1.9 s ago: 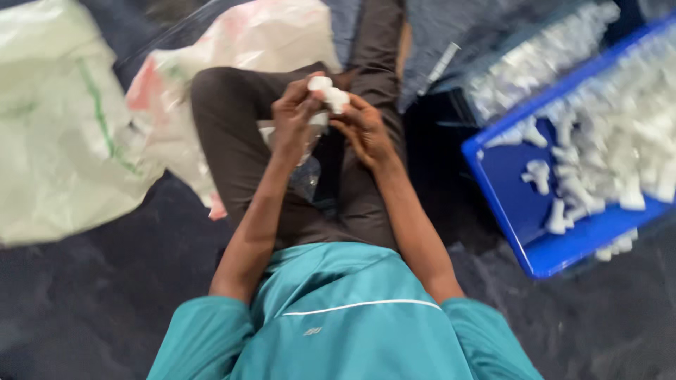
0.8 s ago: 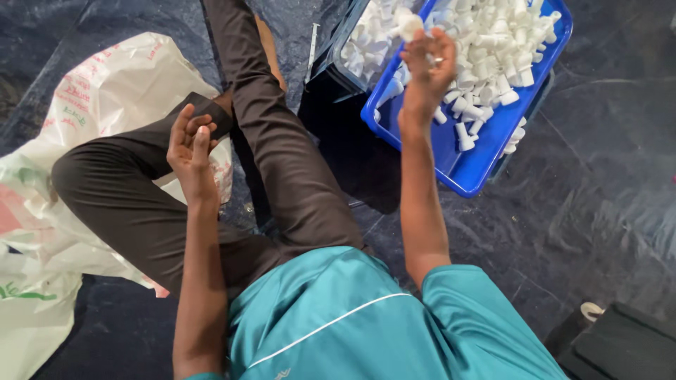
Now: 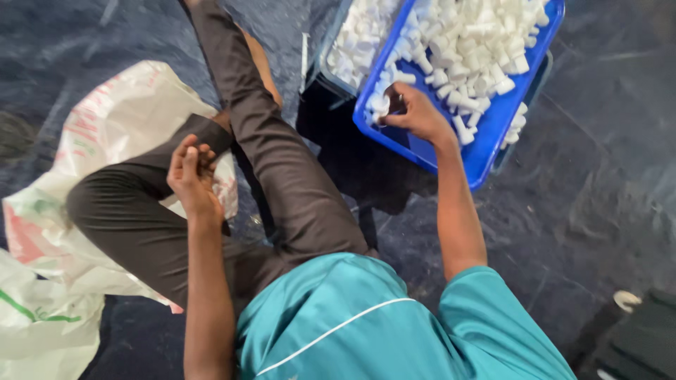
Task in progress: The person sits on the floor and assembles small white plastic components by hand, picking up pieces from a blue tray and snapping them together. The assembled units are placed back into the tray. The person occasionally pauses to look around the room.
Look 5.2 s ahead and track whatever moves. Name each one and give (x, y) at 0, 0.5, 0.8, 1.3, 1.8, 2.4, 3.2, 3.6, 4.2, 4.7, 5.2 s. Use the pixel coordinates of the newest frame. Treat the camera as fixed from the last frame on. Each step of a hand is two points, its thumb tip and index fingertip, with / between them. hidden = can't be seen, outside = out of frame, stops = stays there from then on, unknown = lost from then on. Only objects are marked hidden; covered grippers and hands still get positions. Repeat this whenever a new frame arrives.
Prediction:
white plastic tap fitting: (378, 106) (380, 105) (381, 101) (334, 111) (249, 141) (243, 126) (242, 143) (238, 135) (231, 135) (228, 145) (230, 129)
left hand: (191, 147)/(192, 136) (195, 149)/(198, 139) (194, 148)/(197, 139) (194, 152)/(195, 136) (227, 141)/(233, 134) (225, 129)/(235, 119) (224, 130)/(224, 119) (255, 143)/(227, 111) (233, 132)/(227, 119) (196, 132)/(196, 117) (200, 134)/(188, 110)
right hand: (381, 119)/(387, 98) (380, 112)/(384, 95) (382, 110)/(386, 99) (328, 113)/(329, 98) (239, 142)/(232, 135) (247, 132)/(243, 115) (239, 126)/(232, 127) (252, 106)/(245, 134) (241, 130)/(246, 140) (240, 141)/(238, 147) (247, 122)/(240, 130)

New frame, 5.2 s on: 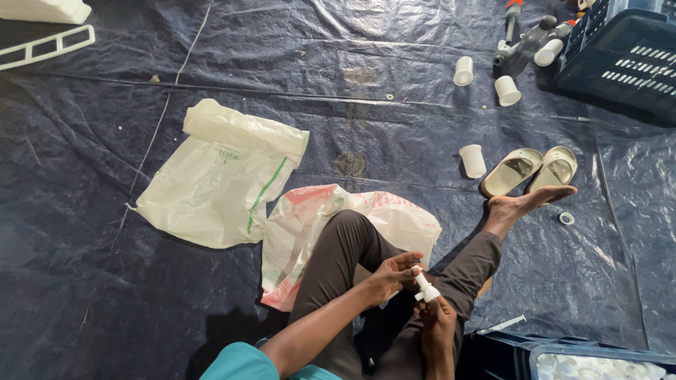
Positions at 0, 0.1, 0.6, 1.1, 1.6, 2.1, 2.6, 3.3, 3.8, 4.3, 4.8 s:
white plastic tap fitting: (425, 286) (429, 287) (419, 283) (410, 288) (407, 285) (409, 285) (407, 285) (411, 285) (420, 286) stops
left hand: (416, 269)/(422, 255) (415, 271)/(424, 255) (410, 265)/(412, 275) (412, 266)/(415, 276) (405, 262)/(409, 269) (403, 264)/(410, 267) (405, 264)/(411, 275) (403, 266)/(413, 273) (411, 267)/(413, 276) (413, 271)/(417, 278) (412, 270)/(415, 267)
right hand: (432, 295)/(422, 293) (434, 296)/(425, 294) (426, 294)/(417, 295) (415, 295)/(407, 299) (412, 295)/(415, 285) (412, 297)/(420, 281) (416, 295)/(419, 283) (418, 293)/(420, 278) (429, 294)/(428, 286) (433, 294)/(432, 287) (428, 296)/(426, 287)

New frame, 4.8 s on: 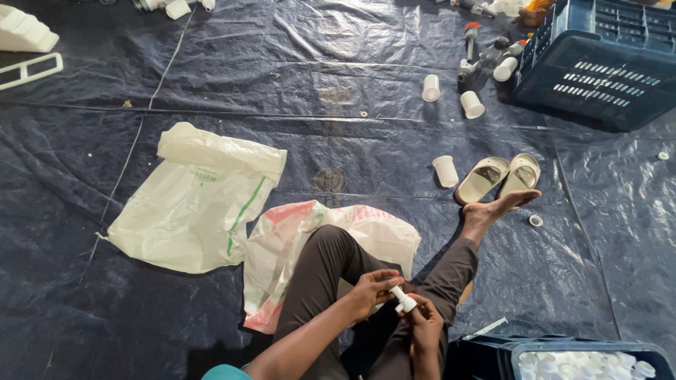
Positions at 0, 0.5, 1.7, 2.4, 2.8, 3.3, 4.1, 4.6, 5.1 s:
white plastic tap fitting: (404, 300) (401, 298) (388, 295) (372, 300) (377, 303) (383, 297) (383, 298) (402, 294) (394, 294)
left hand: (395, 279)/(397, 276) (389, 276)/(396, 277) (376, 276)/(382, 278) (379, 283)/(379, 289) (380, 284)/(378, 293) (379, 279)/(382, 283) (385, 282)/(386, 291) (390, 277)/(394, 280) (394, 279)/(392, 292)
right hand: (412, 304)/(410, 295) (406, 301)/(402, 295) (395, 302)/(389, 299) (380, 311)/(374, 296) (387, 311)/(383, 287) (392, 306)/(394, 299) (389, 311)/(384, 296) (408, 297)/(401, 287) (395, 301)/(394, 287)

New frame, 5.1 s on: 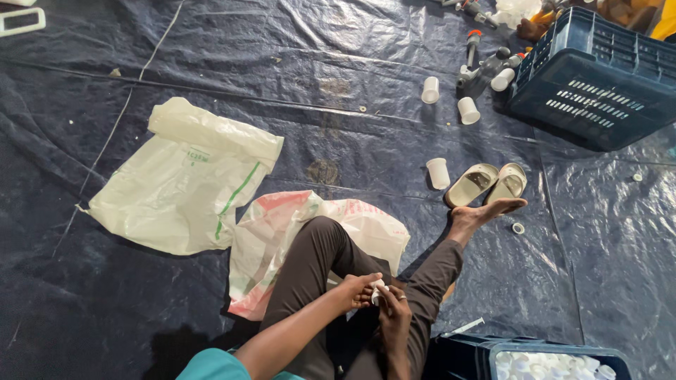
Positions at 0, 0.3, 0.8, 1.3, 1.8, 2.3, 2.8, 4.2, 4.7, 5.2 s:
white plastic tap fitting: (378, 290) (382, 287) (386, 287) (397, 283) (405, 295) (467, 350) outside hidden hidden hidden
white plastic tap fitting: hidden hidden hidden hidden hidden hidden hidden outside (397, 305) (398, 302)
small white plastic ring nut: hidden hidden hidden hidden hidden hidden hidden outside (388, 291) (384, 304)
left hand: (379, 275)/(376, 288) (380, 274)/(379, 284) (377, 271)/(379, 279) (384, 273)/(391, 275) (384, 267)/(389, 280) (387, 269)/(394, 286) (384, 278)/(391, 286) (385, 274)/(391, 280) (388, 282)/(396, 291) (385, 298)/(391, 302)
right hand: (380, 297)/(380, 284) (388, 298)/(389, 281) (392, 292)/(389, 284) (404, 290)/(390, 286) (418, 306)/(413, 301) (474, 375)/(466, 359) outside outside (392, 298)/(401, 288) (401, 304)/(408, 287)

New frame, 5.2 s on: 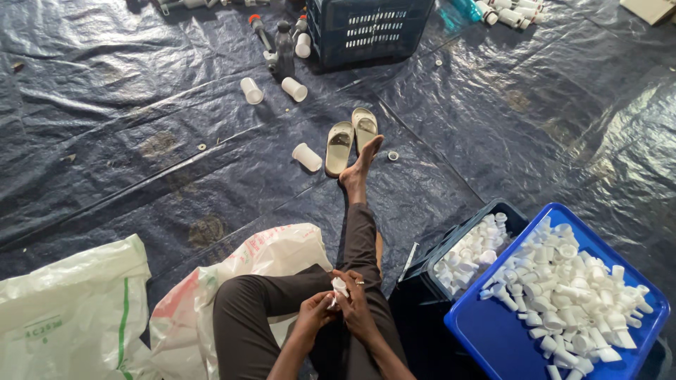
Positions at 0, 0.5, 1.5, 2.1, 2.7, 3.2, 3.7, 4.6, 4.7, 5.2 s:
white plastic tap fitting: (340, 288) (336, 292) (332, 294) (330, 296) (332, 281) (328, 282) (330, 276) (323, 278) (325, 280) (320, 280)
left hand: (329, 294)/(337, 292) (319, 287)/(332, 290) (320, 283)/(326, 281) (320, 281)/(325, 275) (316, 276)/(317, 272) (317, 274)/(322, 278) (314, 275)/(318, 271) (306, 275)/(309, 276) (308, 276)/(312, 277) (303, 276)/(306, 276)
right hand: (339, 293)/(335, 274) (333, 297)/(334, 282) (328, 303)/(328, 287) (327, 297)/(326, 287) (333, 289)/(331, 277) (336, 283)/(332, 276) (339, 279)/(339, 281) (329, 290)/(336, 280) (331, 289)/(335, 280) (331, 294)/(332, 273)

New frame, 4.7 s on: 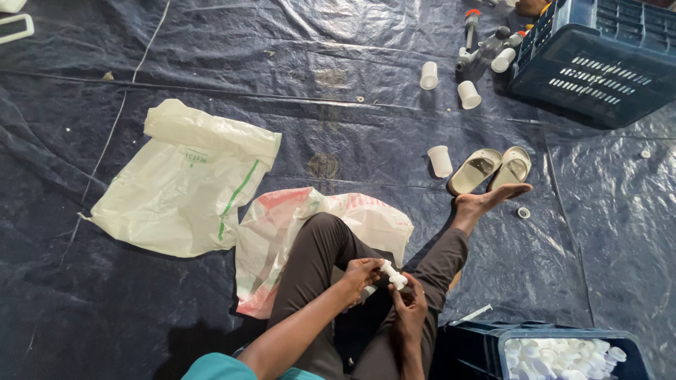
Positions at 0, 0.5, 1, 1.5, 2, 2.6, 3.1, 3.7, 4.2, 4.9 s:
white plastic tap fitting: (394, 275) (389, 272) (380, 273) (384, 274) (384, 276) (390, 278) (388, 278) (387, 276) (384, 277) (378, 270)
left hand: (381, 261)/(383, 264) (376, 258)/(378, 260) (365, 258)/(369, 260) (369, 257)/(372, 259) (372, 260)/(375, 261) (378, 261)/(381, 264) (377, 264)/(379, 264) (379, 260)/(379, 266) (377, 261)/(377, 266) (366, 257)/(367, 261)
right hand: (396, 286)/(403, 281) (393, 289)/(405, 274) (381, 288)/(392, 275) (386, 286)/(398, 274) (391, 282)/(392, 284) (403, 281)/(391, 294) (401, 278)/(388, 288) (394, 283)/(394, 282) (395, 282)/(388, 285) (380, 278)/(393, 281)

